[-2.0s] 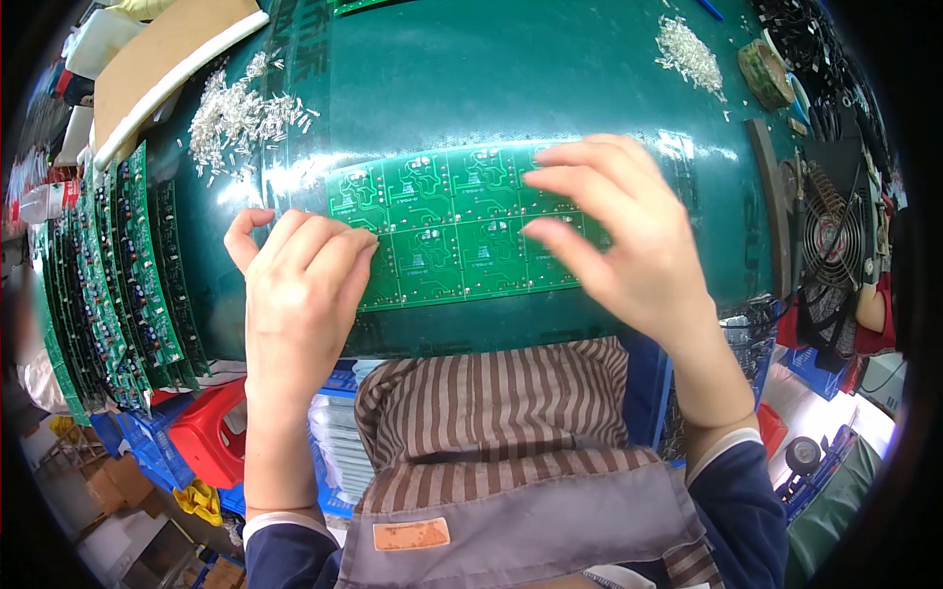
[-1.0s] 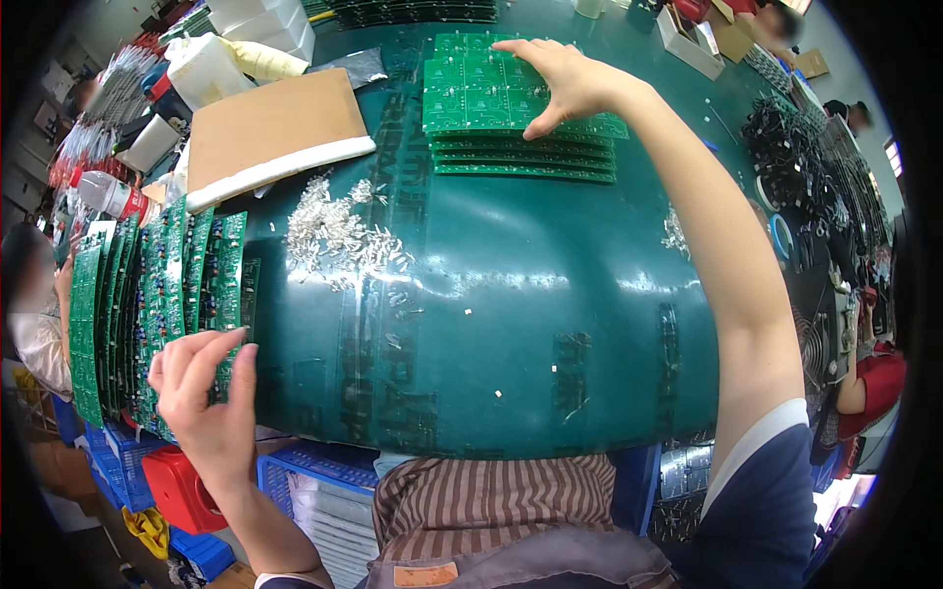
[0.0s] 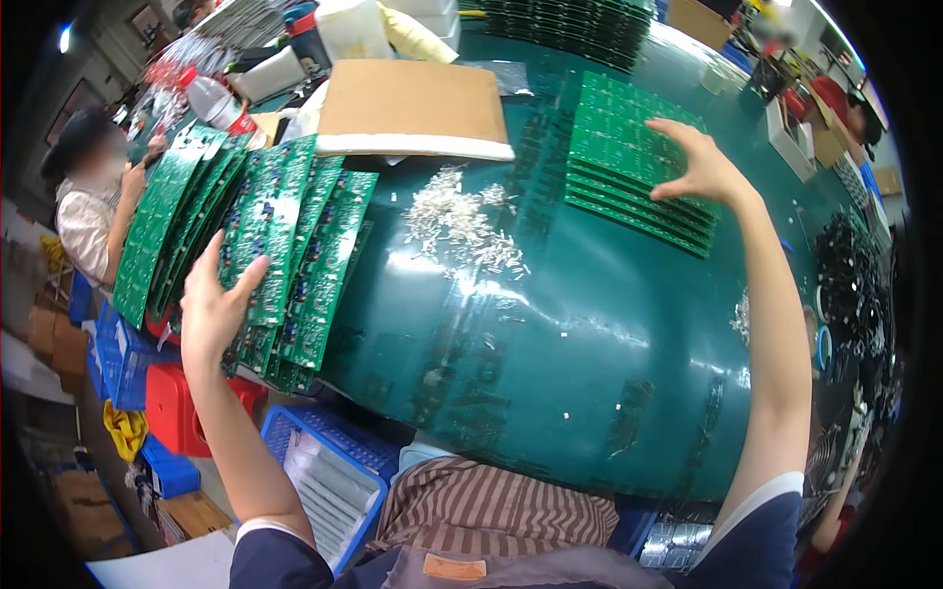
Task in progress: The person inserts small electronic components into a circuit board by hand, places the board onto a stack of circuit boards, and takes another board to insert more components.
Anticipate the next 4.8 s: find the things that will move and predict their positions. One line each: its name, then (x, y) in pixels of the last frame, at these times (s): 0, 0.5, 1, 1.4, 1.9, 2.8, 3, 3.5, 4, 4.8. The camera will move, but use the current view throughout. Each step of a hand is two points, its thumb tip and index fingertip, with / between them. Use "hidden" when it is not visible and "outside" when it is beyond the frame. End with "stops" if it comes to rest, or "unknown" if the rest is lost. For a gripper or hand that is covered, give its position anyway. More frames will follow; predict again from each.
green circuit board panel: (265, 236) (253, 223) (615, 371) (576, 286) (590, 380) (636, 381) (617, 384) stops
left hand: (260, 263)/(216, 235) (250, 259)/(199, 192) (480, 370)/(521, 359) (465, 304)/(480, 289) (552, 405)/(582, 382) (489, 314)/(492, 296) (491, 316)/(491, 304) (551, 365)/(569, 356) (540, 368)/(555, 366) (581, 347)/(590, 339)
right hand: (656, 196)/(645, 122) (669, 313)/(675, 264) (733, 357)/(736, 349) (635, 341)/(645, 298) (665, 402)/(659, 380) (681, 424)/(685, 405) (616, 451)/(641, 406) (686, 399)/(691, 380) (717, 317)/(720, 314) (637, 349)/(642, 348)

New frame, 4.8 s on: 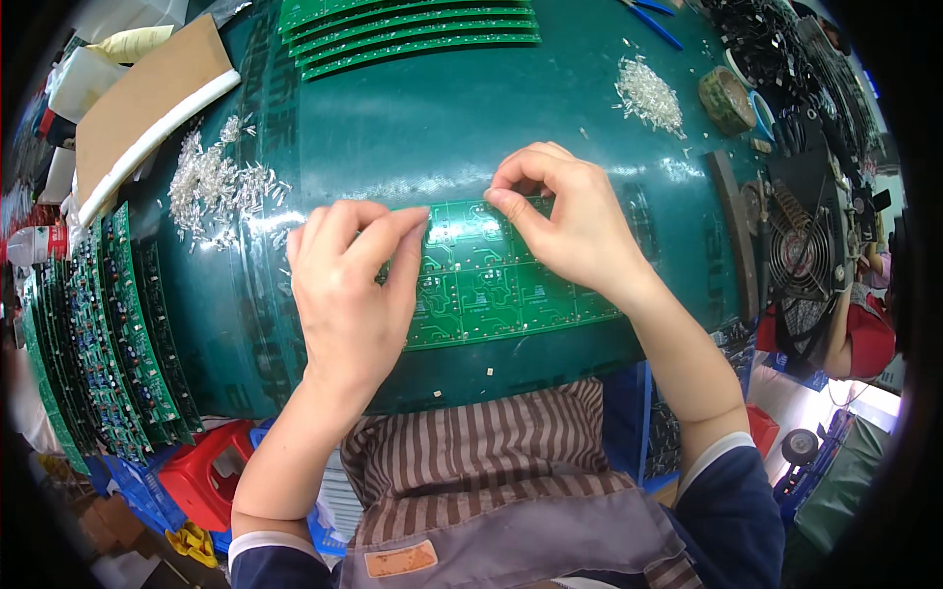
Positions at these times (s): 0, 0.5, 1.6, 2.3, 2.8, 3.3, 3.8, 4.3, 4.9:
left hand: (407, 235)/(410, 220) (411, 224)/(414, 212) (411, 216)/(411, 208) (407, 210)/(400, 206) (410, 208)/(396, 210) (414, 206)/(398, 211) (417, 216)/(409, 210) (309, 209)/(315, 193) (278, 285)/(271, 276)
right hand: (493, 198)/(502, 192) (490, 200)/(502, 195) (491, 206)/(502, 202) (584, 135)/(594, 134) (542, 187)/(548, 182) (539, 191)/(546, 183) unknown

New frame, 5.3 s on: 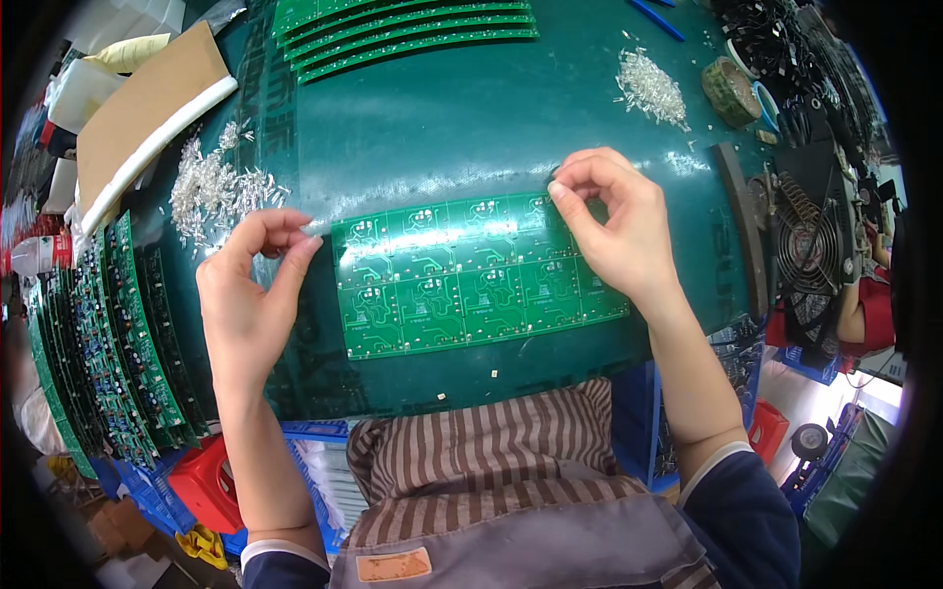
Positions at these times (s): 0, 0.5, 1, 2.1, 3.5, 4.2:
left hand: (304, 241)/(300, 226) (355, 205)/(354, 196) (357, 233)/(356, 221) (346, 229)/(346, 216) (346, 224)/(338, 222) (342, 226)/(334, 224)
right hand: (556, 188)/(560, 186) (558, 195)/(565, 193) (561, 196)/(570, 198) (640, 180)/(636, 174) (605, 204)/(604, 192) (604, 200)/(602, 188)

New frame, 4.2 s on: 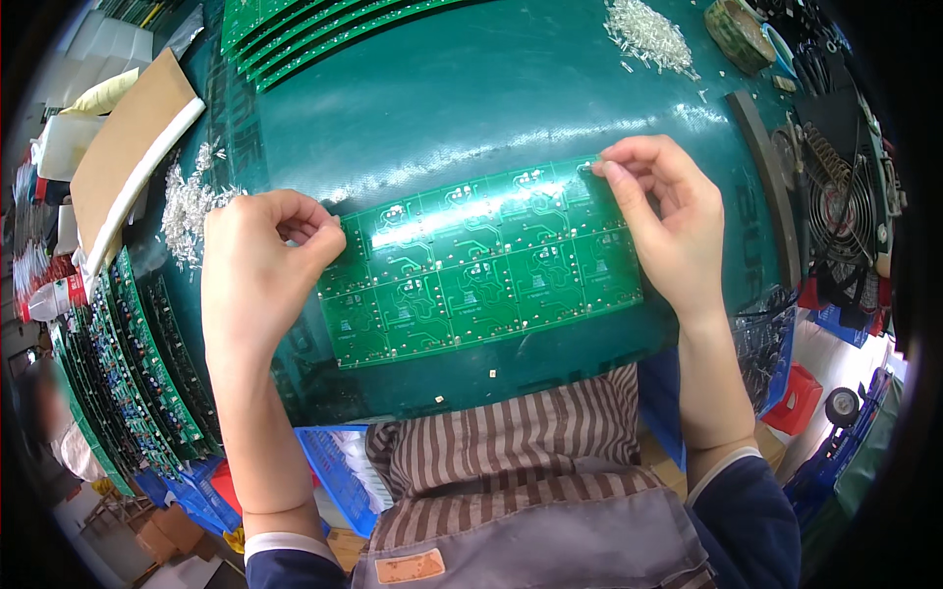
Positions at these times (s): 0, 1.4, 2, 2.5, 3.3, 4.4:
left hand: (323, 230)/(317, 229) (223, 237)/(217, 235) (216, 233)/(210, 223) (365, 268)/(361, 250) (464, 267)/(461, 262) (470, 270)/(480, 264)
right hand: (608, 167)/(604, 154) (604, 161)/(604, 156) (605, 165)/(605, 155) (627, 65)/(629, 52) (615, 182)/(614, 175) (612, 190)/(611, 180)

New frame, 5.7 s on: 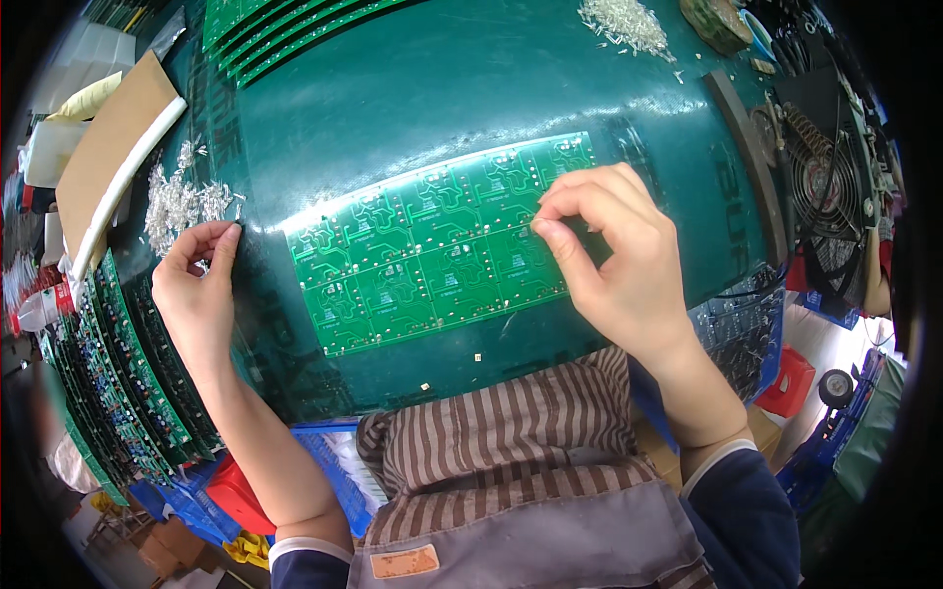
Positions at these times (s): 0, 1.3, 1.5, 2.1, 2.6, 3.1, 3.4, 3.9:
left hand: (231, 233)/(221, 226) (239, 252)/(241, 237) (248, 246)/(250, 225) (255, 240)/(253, 221) (379, 273)/(370, 266) (381, 271)/(373, 267) (389, 272)/(381, 272) (388, 272)/(383, 273)
right hand: (547, 224)/(557, 222) (626, 55)/(629, 48) (630, 51)/(635, 46) (601, 42)/(612, 42) (605, 59)/(604, 52) (619, 76)/(615, 70) (602, 203)/(603, 196) (602, 211)/(606, 204)

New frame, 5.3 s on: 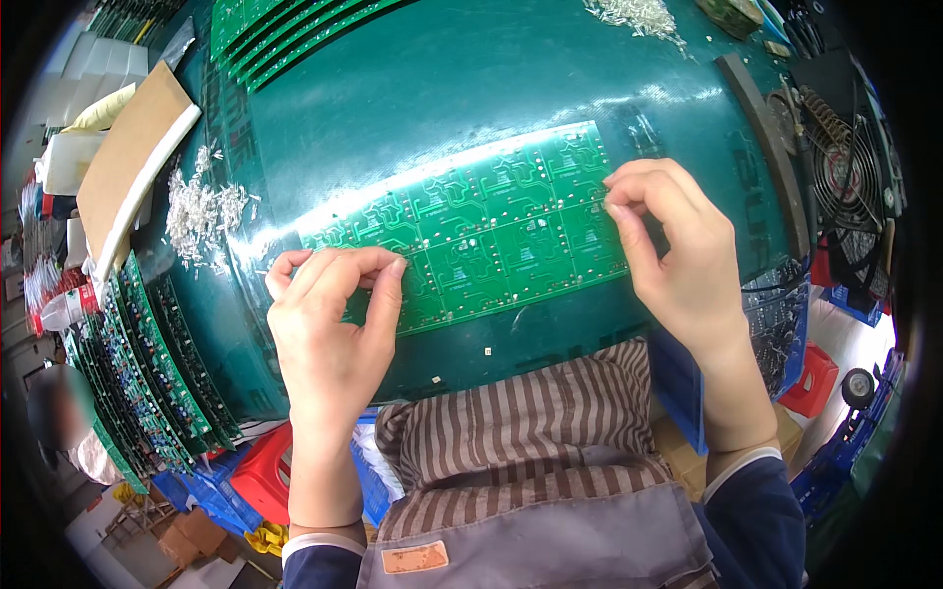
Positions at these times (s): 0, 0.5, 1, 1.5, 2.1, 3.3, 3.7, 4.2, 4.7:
left hand: (391, 264)/(388, 265) (392, 262)/(388, 267) (400, 262)/(394, 269) (417, 266)/(410, 263) (400, 260)/(394, 258) (392, 262)/(395, 255) (398, 261)/(395, 259) (401, 261)/(399, 258) (406, 273)/(406, 257)
right hand: (621, 207)/(625, 199) (618, 194)/(617, 179) (581, 20)/(589, 16) (606, 93)/(608, 88) (627, 60)/(621, 48) (638, 54)/(634, 44) (561, 160)/(554, 143) (515, 203)/(508, 191) (468, 232)/(461, 219)

